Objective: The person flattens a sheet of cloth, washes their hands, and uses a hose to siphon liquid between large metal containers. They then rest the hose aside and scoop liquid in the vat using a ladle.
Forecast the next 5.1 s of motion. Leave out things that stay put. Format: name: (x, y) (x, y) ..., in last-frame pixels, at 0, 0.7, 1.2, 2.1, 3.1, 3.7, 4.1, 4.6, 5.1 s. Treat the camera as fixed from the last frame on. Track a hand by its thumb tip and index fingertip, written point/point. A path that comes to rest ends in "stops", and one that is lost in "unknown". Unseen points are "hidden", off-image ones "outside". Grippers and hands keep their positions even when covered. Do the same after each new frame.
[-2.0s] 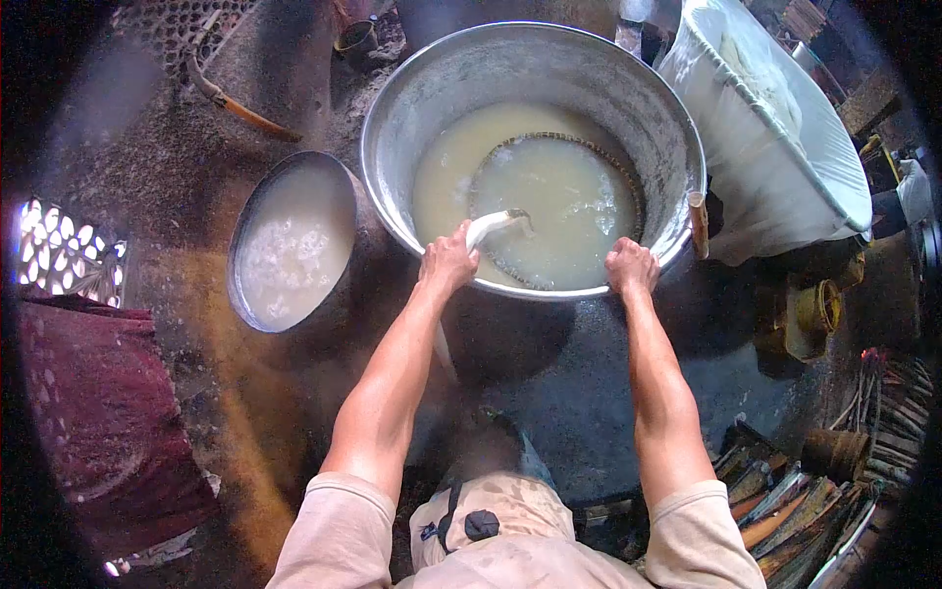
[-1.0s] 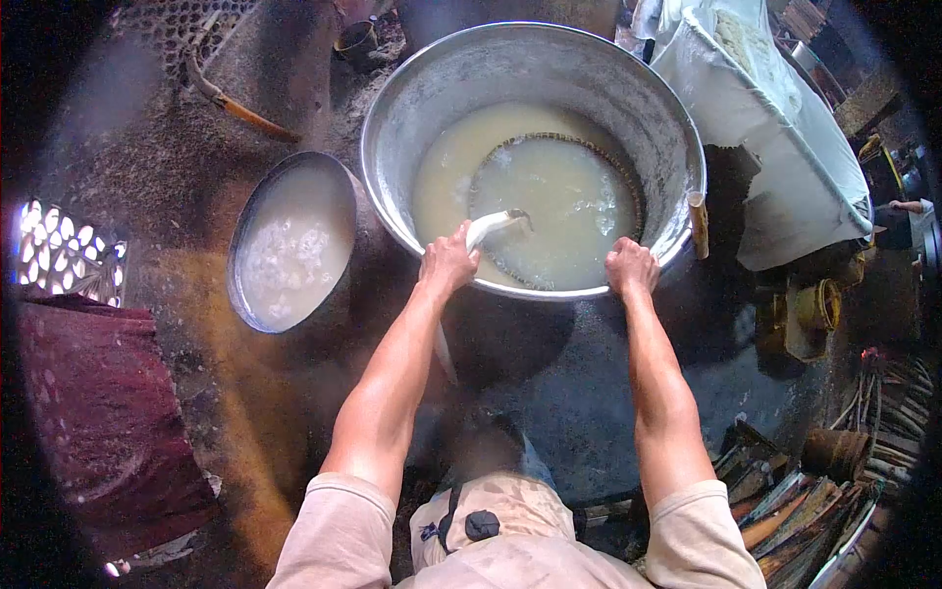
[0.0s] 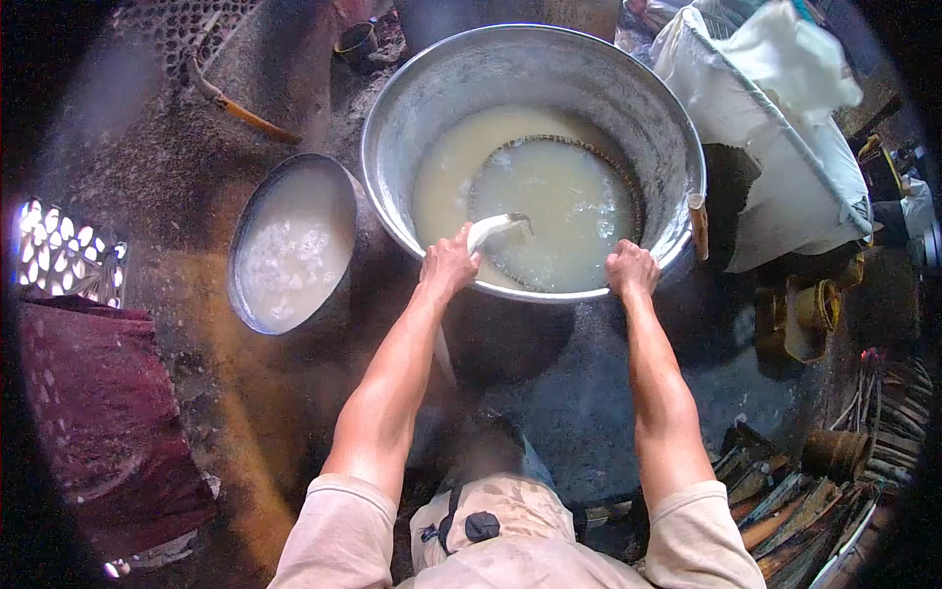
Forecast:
white siphon hose: (484, 230) (483, 229) (483, 229) (485, 229) (485, 229) (505, 231) stops
left hand: (474, 253)/(467, 225) (471, 251)/(467, 227) (473, 252)/(467, 225) (476, 255)/(467, 223) (477, 254)/(468, 224) (501, 260)/(489, 226) stops

